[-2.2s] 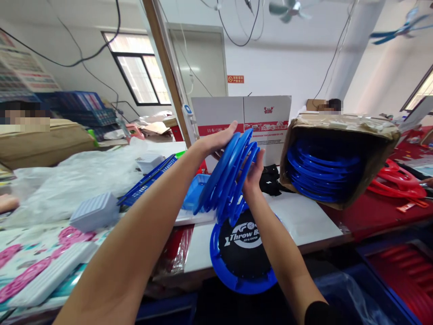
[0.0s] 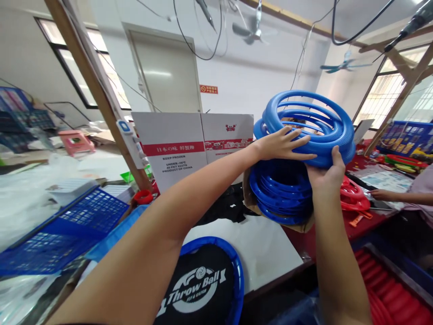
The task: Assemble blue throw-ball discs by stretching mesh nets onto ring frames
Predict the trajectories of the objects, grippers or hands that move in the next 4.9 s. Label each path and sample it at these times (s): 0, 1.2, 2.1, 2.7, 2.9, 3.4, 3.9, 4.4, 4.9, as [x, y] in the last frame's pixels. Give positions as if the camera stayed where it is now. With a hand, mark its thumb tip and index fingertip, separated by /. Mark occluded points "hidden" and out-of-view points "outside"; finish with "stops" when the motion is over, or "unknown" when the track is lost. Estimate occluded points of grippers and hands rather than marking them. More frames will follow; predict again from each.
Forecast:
stack of blue plastic rings: [306, 128] [299, 130] [300, 131] [300, 131] [300, 131] [294, 127] stops
blue frame with black Throw Ball net: [195, 289] [195, 289] [195, 289] [195, 289] [195, 289] [199, 305] [206, 315] [202, 313] [206, 310]
left hand: [289, 151]/[316, 156] [270, 150]/[288, 133] [288, 133]/[288, 122] [286, 133]/[283, 120] [277, 138]/[276, 124] [195, 243]/[195, 243] [193, 275]/[194, 261] [191, 252]/[189, 254] [186, 249]/[188, 251]
right hand: [335, 143]/[330, 137] [247, 234]/[245, 205] [236, 312]/[229, 279] outside/[223, 288] outside/[216, 300] [222, 243]/[218, 244] [201, 266]/[196, 255] [200, 247]/[200, 248] [201, 243]/[202, 245]

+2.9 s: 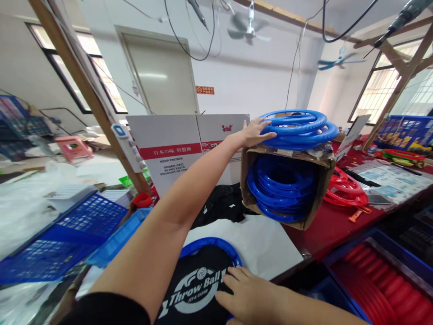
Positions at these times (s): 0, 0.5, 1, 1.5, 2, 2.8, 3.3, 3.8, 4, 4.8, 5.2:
blue frame with black Throw Ball net: [198, 287] [192, 310] [191, 312] [186, 308] [189, 306] [192, 305] [193, 307] [194, 305] [193, 305] [194, 309] [190, 311]
left hand: [273, 137]/[272, 123] [195, 245]/[195, 245] [195, 277]/[195, 262] [191, 254]/[189, 256] [187, 251]/[189, 253] [186, 253]/[187, 258] [187, 252]/[193, 247] [192, 251]/[195, 253] [194, 250]/[194, 254] [193, 250]/[194, 254] [193, 252]/[198, 247]
right hand: outside/[218, 300] [222, 243]/[219, 245] [202, 267]/[197, 257] [201, 248]/[201, 249] [201, 244]/[203, 247] [202, 245]/[203, 248] [202, 245]/[202, 247] [203, 244]/[202, 247] [202, 245]/[202, 248] [201, 246]/[200, 250] [204, 244]/[198, 245]

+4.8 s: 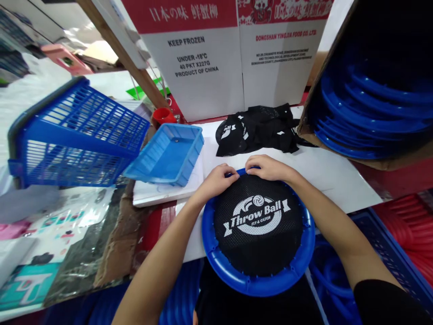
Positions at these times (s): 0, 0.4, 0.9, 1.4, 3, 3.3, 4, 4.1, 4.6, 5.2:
blue frame with black Throw Ball net: [258, 228] [255, 231] [257, 207] [260, 204] hidden [252, 212] [283, 267] [281, 293] [289, 324] outside
blue plastic cover ring: hidden hidden hidden outside [252, 202] [272, 211] [290, 266] [281, 287] [287, 321] [290, 324]
left hand: [238, 175]/[238, 179] [242, 177]/[245, 173] [249, 189]/[252, 175] [248, 186]/[252, 172] unknown
right hand: [247, 172]/[247, 176] [249, 171]/[242, 170] [269, 147]/[256, 148] outside [256, 264]/[261, 240] [290, 275]/[285, 241] outside outside unknown

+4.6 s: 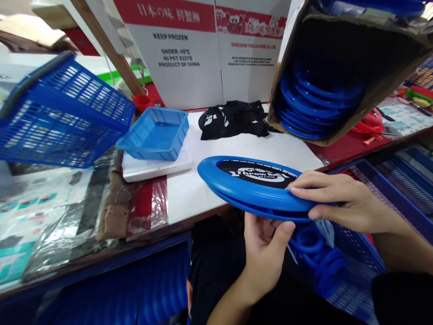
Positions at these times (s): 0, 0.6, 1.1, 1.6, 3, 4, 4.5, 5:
left hand: [292, 218]/[271, 185] [287, 220]/[269, 193] [294, 224]/[276, 204] [294, 226]/[280, 202] [283, 221]/[273, 193] [278, 223]/[267, 191] [279, 224]/[266, 190] [275, 225]/[267, 198]
right hand: [309, 217]/[288, 192] [307, 229]/[289, 197] [315, 239]/[294, 201] [316, 238]/[296, 201] [312, 231]/[289, 198] [305, 224]/[282, 203] [307, 223]/[283, 205] [308, 225]/[283, 207]

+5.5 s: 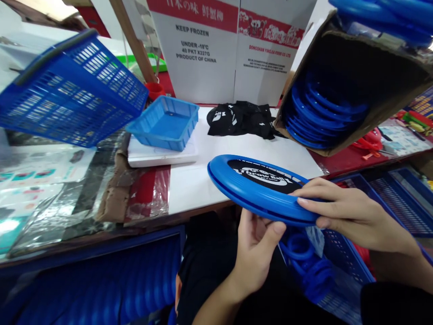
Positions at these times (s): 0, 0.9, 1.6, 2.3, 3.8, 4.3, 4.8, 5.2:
blue frame with black Throw Ball net: [265, 190] [262, 190] [250, 184] [244, 189] [237, 194] [235, 202] [260, 212] [265, 224]
blue plastic cover ring: [265, 187] [262, 189] [250, 184] [244, 189] [237, 194] [235, 202] [258, 208] [265, 223]
left hand: [283, 219]/[273, 193] [291, 223]/[280, 196] [249, 206]/[243, 215] [242, 222]/[230, 219] unknown
right hand: [314, 223]/[295, 203] [314, 230]/[298, 207] [264, 226]/[248, 224] [284, 194]/[278, 192] [282, 196]/[274, 191] [283, 203]/[276, 196] [299, 203]/[299, 185] [287, 227]/[276, 208]

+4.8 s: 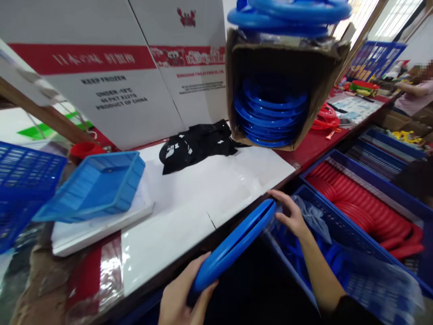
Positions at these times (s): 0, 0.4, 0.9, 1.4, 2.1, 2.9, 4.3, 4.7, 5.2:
blue frame with black Throw Ball net: [234, 246] [234, 267] [235, 269] [241, 255] [241, 269] [234, 270] [237, 258] [235, 262] [240, 257]
blue plastic cover ring: [232, 242] [234, 266] [235, 273] [242, 257] [241, 269] [234, 272] [239, 260] [236, 265] [241, 259]
right hand: [273, 217]/[269, 196] [256, 262]/[241, 242] [276, 257]/[258, 244] [271, 261]/[255, 237] [260, 294]/[244, 257] [261, 276]/[248, 258] [257, 269]/[248, 251] [263, 268]/[249, 242] [259, 267]/[249, 245]

